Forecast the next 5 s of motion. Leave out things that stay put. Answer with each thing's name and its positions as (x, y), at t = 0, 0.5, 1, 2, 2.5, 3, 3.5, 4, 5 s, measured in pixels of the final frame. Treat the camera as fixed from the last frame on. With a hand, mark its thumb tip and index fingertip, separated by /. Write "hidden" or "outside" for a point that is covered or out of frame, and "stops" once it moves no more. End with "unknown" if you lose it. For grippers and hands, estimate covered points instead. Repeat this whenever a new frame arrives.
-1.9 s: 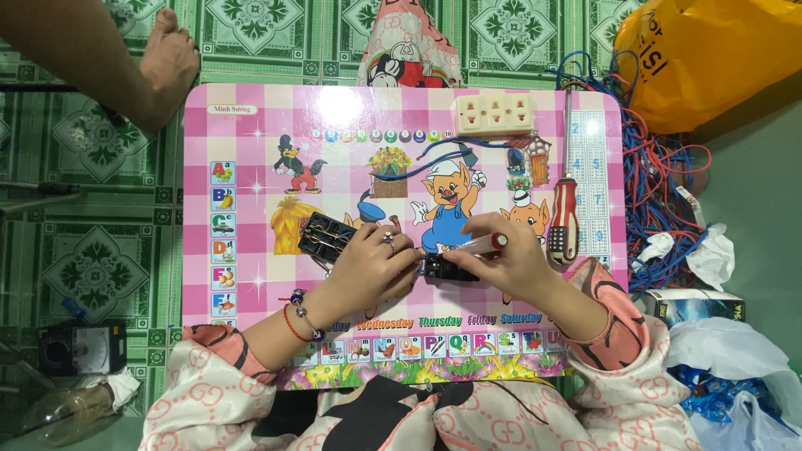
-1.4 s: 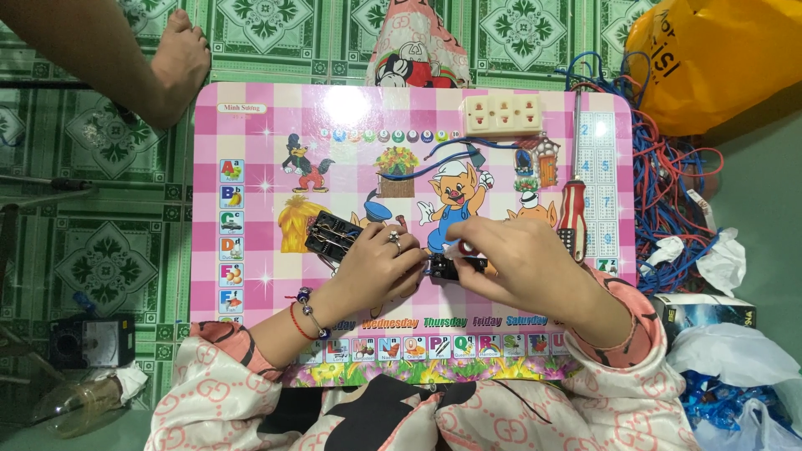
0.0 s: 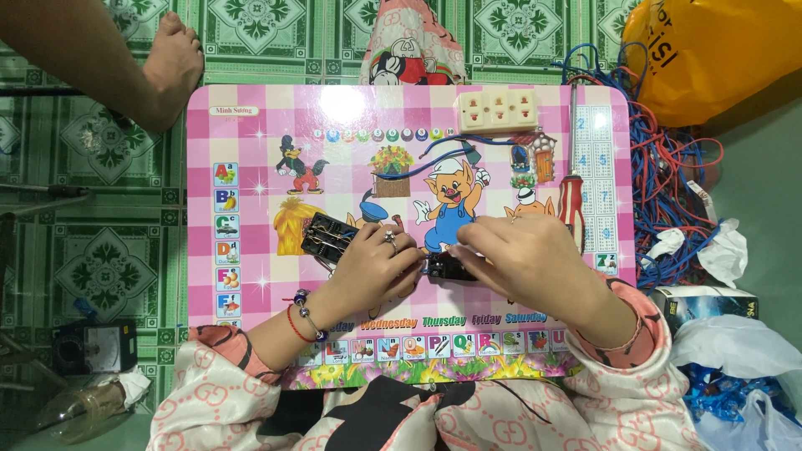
right hand: (459, 249)/(459, 241) (456, 257)/(459, 250) (451, 267)/(454, 251) (466, 261)/(472, 258) (458, 265)/(469, 270) (460, 271)/(465, 273) (462, 273)/(466, 277) (459, 281)/(457, 281) (439, 266)/(474, 276)

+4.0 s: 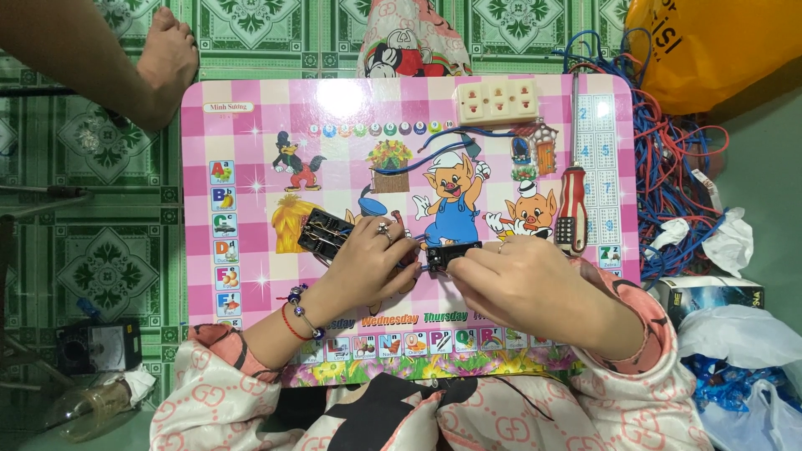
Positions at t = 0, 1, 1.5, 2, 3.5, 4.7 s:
left hand: (418, 264)/(417, 246) (427, 269)/(424, 246) (426, 267)/(425, 245) (426, 266)/(422, 245) (423, 264)/(421, 239) (419, 278)/(416, 271)
right hand: (457, 278)/(455, 278) (436, 263)/(473, 272) (435, 269)/(473, 278) (462, 289)/(458, 285) (465, 257)/(458, 252) (436, 229)/(426, 213)

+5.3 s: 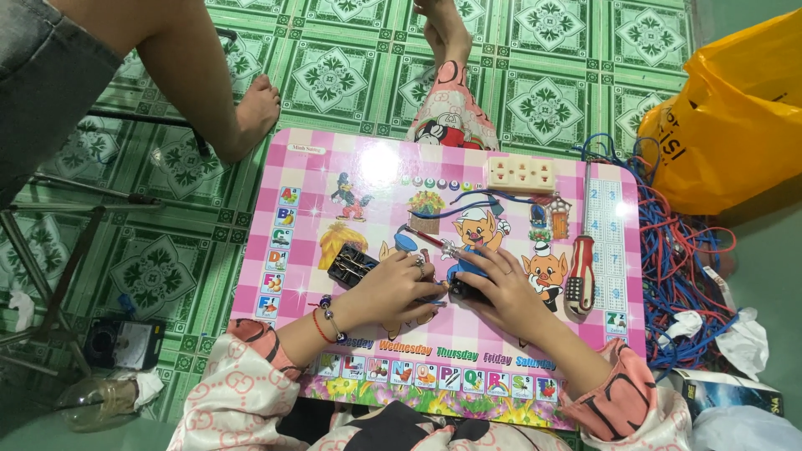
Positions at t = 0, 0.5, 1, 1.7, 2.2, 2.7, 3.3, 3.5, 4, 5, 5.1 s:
small black electrical switch block: (470, 288) (472, 289) (473, 290) (473, 290) (481, 288) (482, 287) (495, 301) (486, 300) stops
black socket block with short blue wires: (356, 269) (357, 269) (360, 270) (360, 269) (378, 278) (378, 278) (378, 278) (369, 277) (362, 270) (381, 280) (381, 280)
left hand: (439, 308)/(441, 293) (439, 310)/(442, 292) (438, 313)/(444, 299) (441, 305)/(428, 302) (99, 86)/(2, 67) (314, 163)/(327, 164) (436, 298)/(444, 284) (416, 282)/(423, 276) (424, 288)/(428, 288) (397, 255)/(404, 253) (398, 255)/(404, 254)
right hand: (462, 299)/(453, 271) (464, 300)/(453, 273) (467, 303)/(456, 275) (467, 301)/(456, 273) (477, 299)/(469, 272) (477, 299)/(469, 272) (489, 312)/(474, 288) (481, 312)/(469, 291) (478, 311)/(474, 298) (477, 306)/(484, 298) (476, 305)/(486, 296)

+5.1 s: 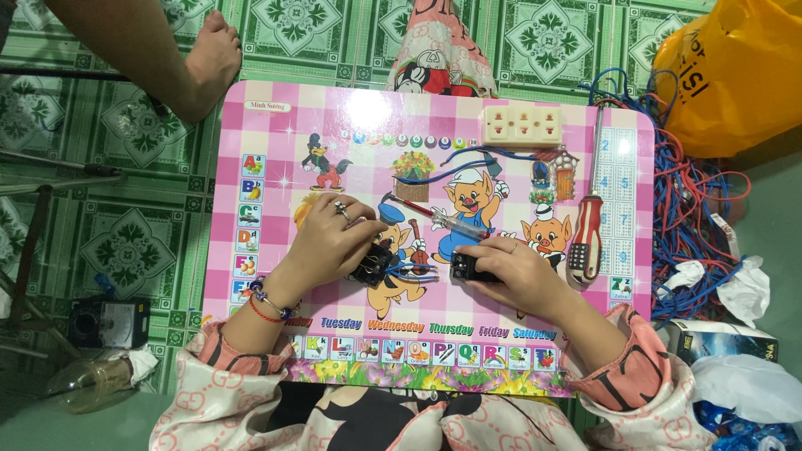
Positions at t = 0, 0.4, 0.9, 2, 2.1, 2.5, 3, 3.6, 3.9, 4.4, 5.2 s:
small black electrical switch block: (474, 268) (479, 266) (474, 267) (471, 293) (471, 294) (464, 296) (462, 290) (473, 295) (463, 288) stops
left hand: (375, 230)/(382, 227) (374, 229)/(379, 226) (382, 233)/(388, 233) (435, 283)/(432, 278) (436, 288)/(435, 280) (441, 289)/(437, 283) (440, 295)/(438, 290) (439, 294)/(439, 286) (447, 305)/(445, 294) stops
right hand: (464, 279)/(475, 269) (474, 282)/(502, 279) (466, 281)/(498, 284) (465, 303)/(462, 281) (455, 313)/(454, 280) (443, 301)/(443, 287) (446, 297)/(452, 292) (484, 309)/(475, 286) (454, 310)/(456, 298) (455, 301)/(461, 294) (455, 298)/(459, 290)

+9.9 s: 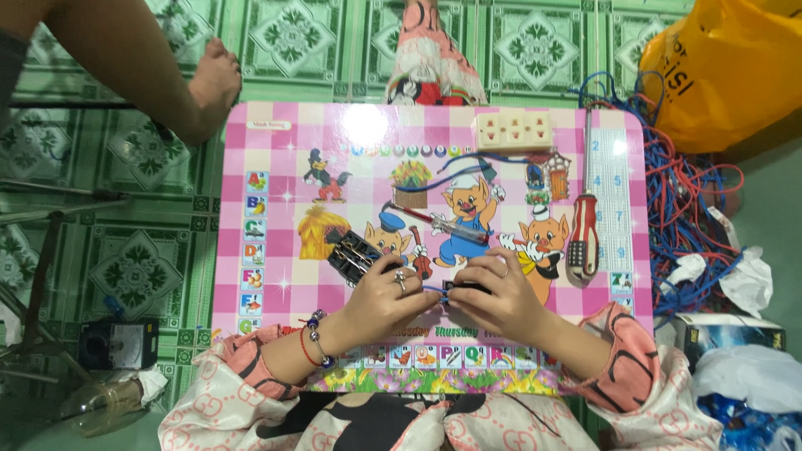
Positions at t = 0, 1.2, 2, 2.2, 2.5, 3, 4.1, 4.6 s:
left hand: (436, 304)/(437, 299) (430, 295)/(431, 290) (429, 294)/(427, 290) (430, 293)/(430, 287) (428, 291)/(429, 285) stops
right hand: (452, 302)/(448, 295) (460, 308)/(459, 279) (467, 296)/(458, 270) (466, 297)/(454, 272) (457, 297)/(452, 271) (456, 296)/(450, 272) (575, 221)/(575, 216) (471, 293)/(462, 271)

